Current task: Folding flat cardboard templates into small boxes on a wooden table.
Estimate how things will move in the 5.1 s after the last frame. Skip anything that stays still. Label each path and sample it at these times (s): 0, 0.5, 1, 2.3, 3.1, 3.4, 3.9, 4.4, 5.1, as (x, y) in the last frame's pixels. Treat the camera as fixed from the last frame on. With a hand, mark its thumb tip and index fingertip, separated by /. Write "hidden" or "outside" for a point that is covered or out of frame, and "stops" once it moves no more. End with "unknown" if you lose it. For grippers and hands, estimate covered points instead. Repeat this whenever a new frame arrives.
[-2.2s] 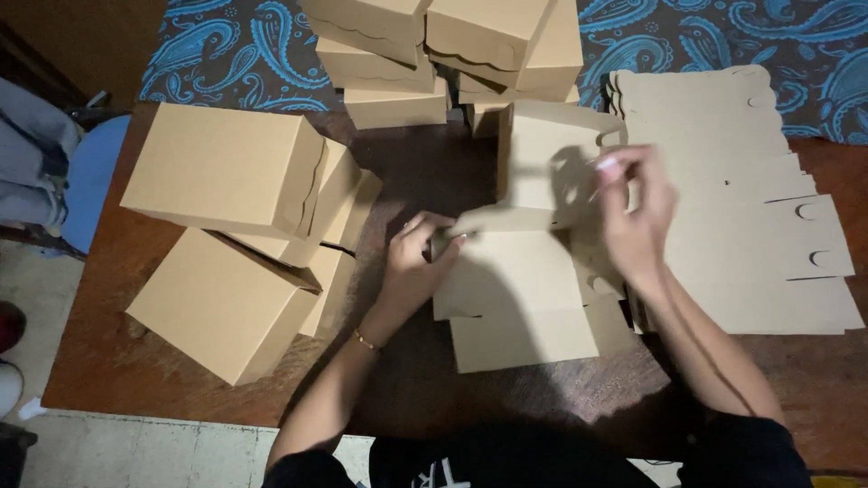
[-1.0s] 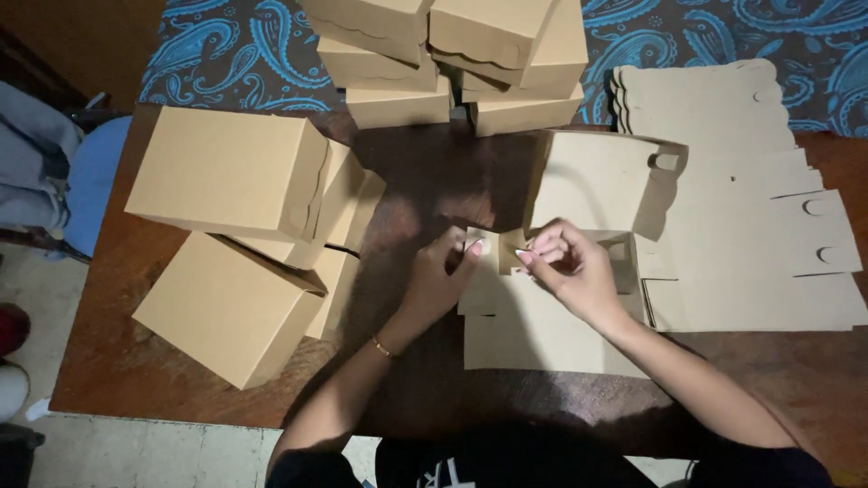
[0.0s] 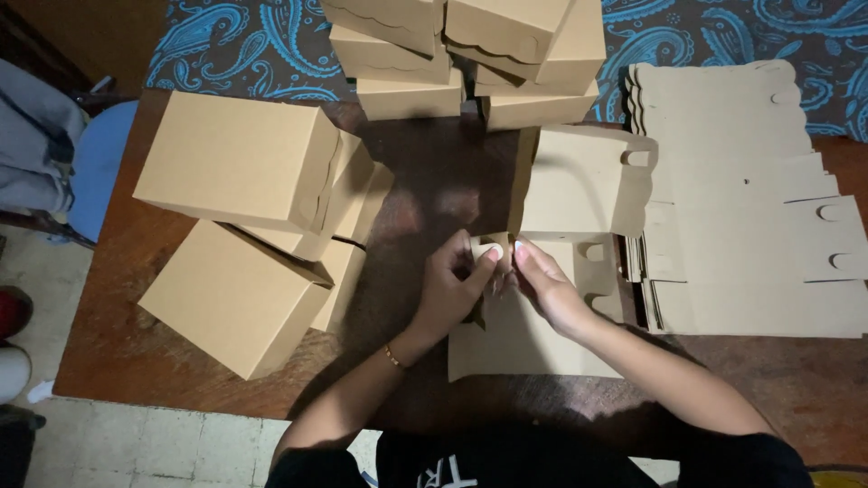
brown cardboard box with scalloped lid: (563, 247) (580, 256) (569, 242) (526, 241) (525, 228) (524, 222) (496, 234) (494, 221) (497, 223)
left hand: (496, 250)/(478, 269) (508, 264)/(493, 283) (503, 261)/(498, 279) (469, 263)/(446, 275) (481, 237)/(465, 240) (560, 336)/(547, 319) (587, 361)/(543, 344) (538, 302)/(527, 325) (542, 301)/(525, 312)
right hand: (511, 250)/(494, 238) (518, 260)/(499, 253) (514, 248)/(506, 268) (538, 279)/(526, 283) (591, 238)/(606, 248) (585, 252)/(578, 246) (575, 271)/(563, 297) (558, 303)/(564, 310) (549, 306)/(554, 317)

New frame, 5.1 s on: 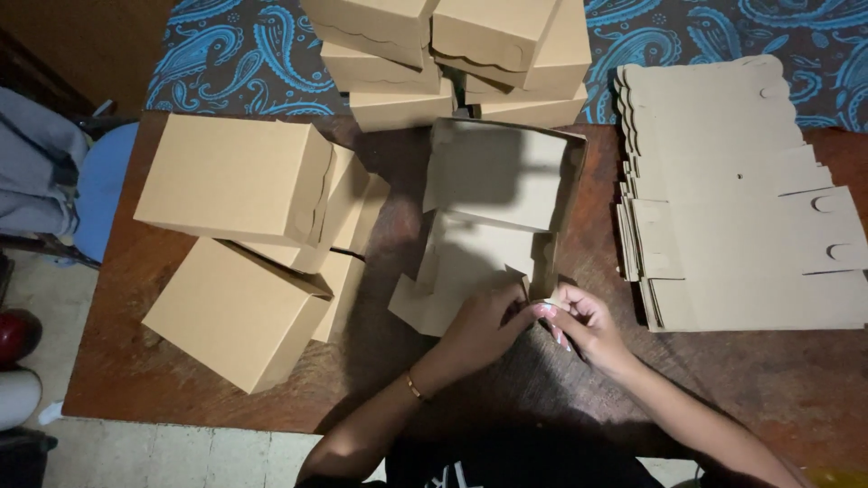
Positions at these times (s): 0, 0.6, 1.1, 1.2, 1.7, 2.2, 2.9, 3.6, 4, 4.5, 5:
brown cardboard box with scalloped lid: (491, 228) (480, 231) (477, 235) (472, 239) (468, 238) (496, 245) (507, 227) (501, 211) (528, 199) (530, 188) (553, 176)
left hand: (538, 303)/(523, 315) (530, 297)/(523, 301) (527, 316)/(521, 310) (530, 318)/(526, 314) (525, 315)/(524, 295) (545, 327)/(547, 310) (501, 289)/(467, 322) (479, 266)/(463, 273) (491, 278)/(483, 284) (496, 263)/(495, 282) (513, 249)/(496, 251)
right hand: (547, 308)/(552, 318) (555, 305)/(552, 310) (553, 310)/(552, 316) (544, 319)/(543, 324) (541, 314)/(539, 315) (557, 315)/(569, 317) (505, 350)/(527, 331) (519, 313)/(535, 318) (533, 302)/(536, 302) (524, 285)/(529, 285) (534, 238)/(527, 257)

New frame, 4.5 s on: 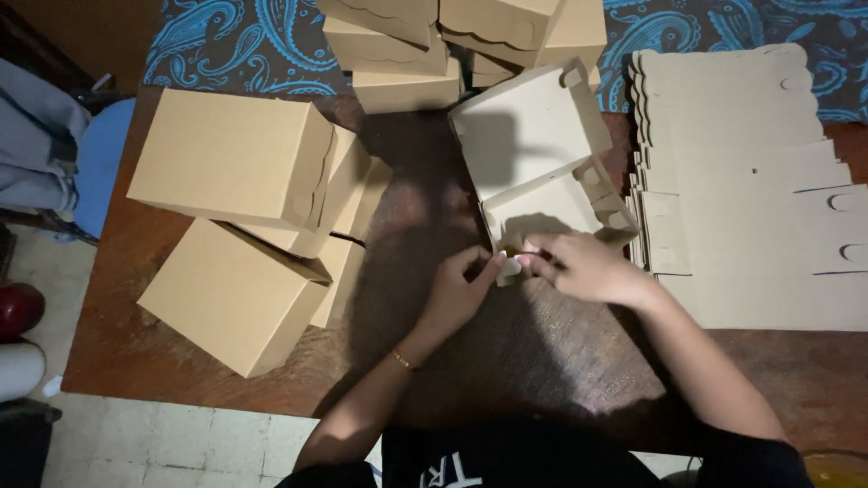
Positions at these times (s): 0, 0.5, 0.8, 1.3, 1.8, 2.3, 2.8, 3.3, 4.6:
brown cardboard box with scalloped lid: (540, 176) (565, 165) (564, 170) (568, 172) (563, 175) (566, 182) (585, 236) (596, 247) (604, 255)
left hand: (501, 253)/(500, 272) (519, 239)/(502, 241) (519, 239)/(498, 251) (523, 232)/(502, 249) (525, 253)/(506, 260) (499, 268)/(483, 268) (496, 269)/(482, 276) (502, 277)/(491, 288) (505, 261)/(510, 241)
right hand: (529, 276)/(534, 276) (542, 229)/(534, 248) (532, 221)/(523, 244) (531, 225)/(531, 251) (532, 232)/(525, 257) (516, 257)/(515, 239) (511, 270)/(490, 276) (502, 301)/(493, 296) (499, 273)/(496, 261)

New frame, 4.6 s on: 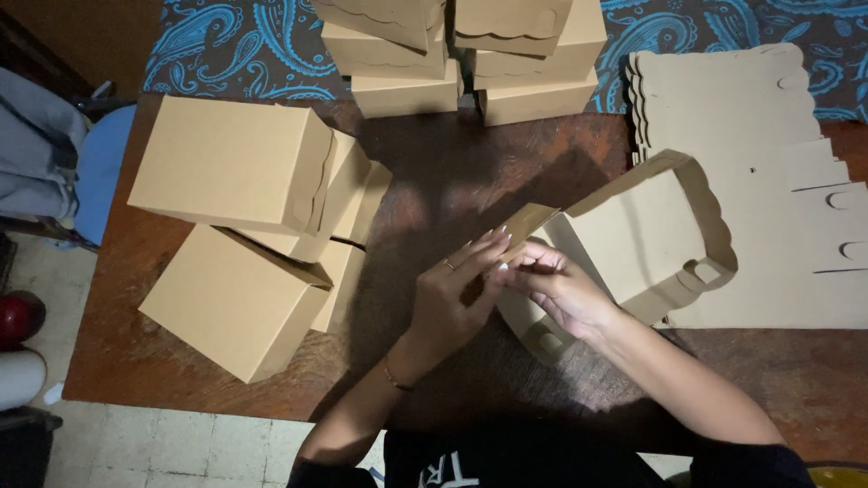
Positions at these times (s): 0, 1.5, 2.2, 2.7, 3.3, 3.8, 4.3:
brown cardboard box with scalloped lid: (604, 258) (543, 249) (530, 280) (527, 280) (512, 278) (520, 273) (527, 272)
left hand: (505, 264)/(509, 244) (471, 255)/(471, 204) (461, 294)/(480, 277) (498, 325)/(500, 261) (481, 293)/(430, 235) (494, 297)/(453, 240) (490, 286)/(464, 237)
right hand: (499, 276)/(496, 265) (601, 254)/(597, 214) (592, 292)/(579, 255) (576, 342)/(569, 265) (613, 324)/(624, 243) (565, 339)/(588, 247) (563, 337)/(582, 223)

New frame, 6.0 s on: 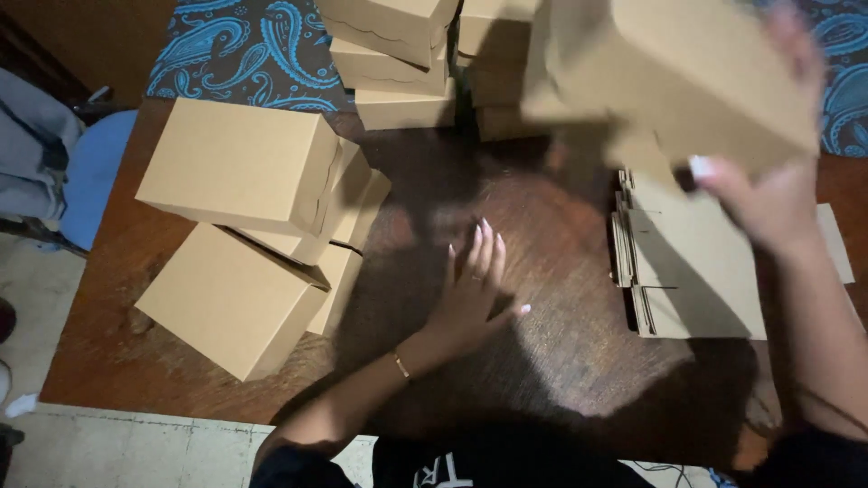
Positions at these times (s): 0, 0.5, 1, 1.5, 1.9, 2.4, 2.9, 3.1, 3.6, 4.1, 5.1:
brown cardboard box with scalloped lid: (671, 81) (546, 46) (415, 8) (415, 8) (415, 8) (415, 8) hidden hidden hidden hidden hidden
flat cardboard box template: (719, 251) (719, 251) (719, 251) (719, 251) (719, 251) (719, 251) (701, 200) (698, 202) (703, 201) (701, 201) hidden
left hand: (529, 311)/(502, 241) (526, 322)/(518, 261) stops

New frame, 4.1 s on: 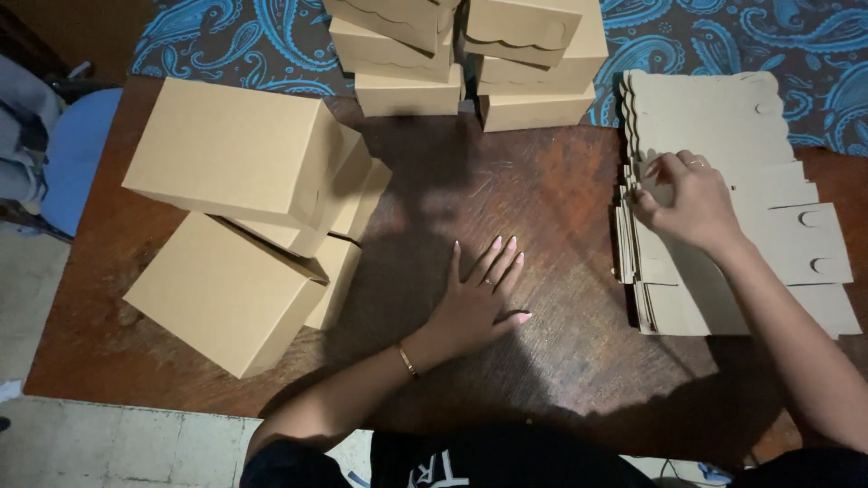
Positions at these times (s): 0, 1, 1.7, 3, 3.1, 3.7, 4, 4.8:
flat cardboard box template: (731, 205) hidden (575, 317) (530, 294) stops
left hand: (530, 318)/(522, 257) (526, 315)/(524, 255) (464, 223)/(456, 194) (472, 195)/(467, 158) (470, 196)/(466, 160) (469, 195)/(467, 162) (479, 199)/(467, 162) (474, 203)/(466, 161)

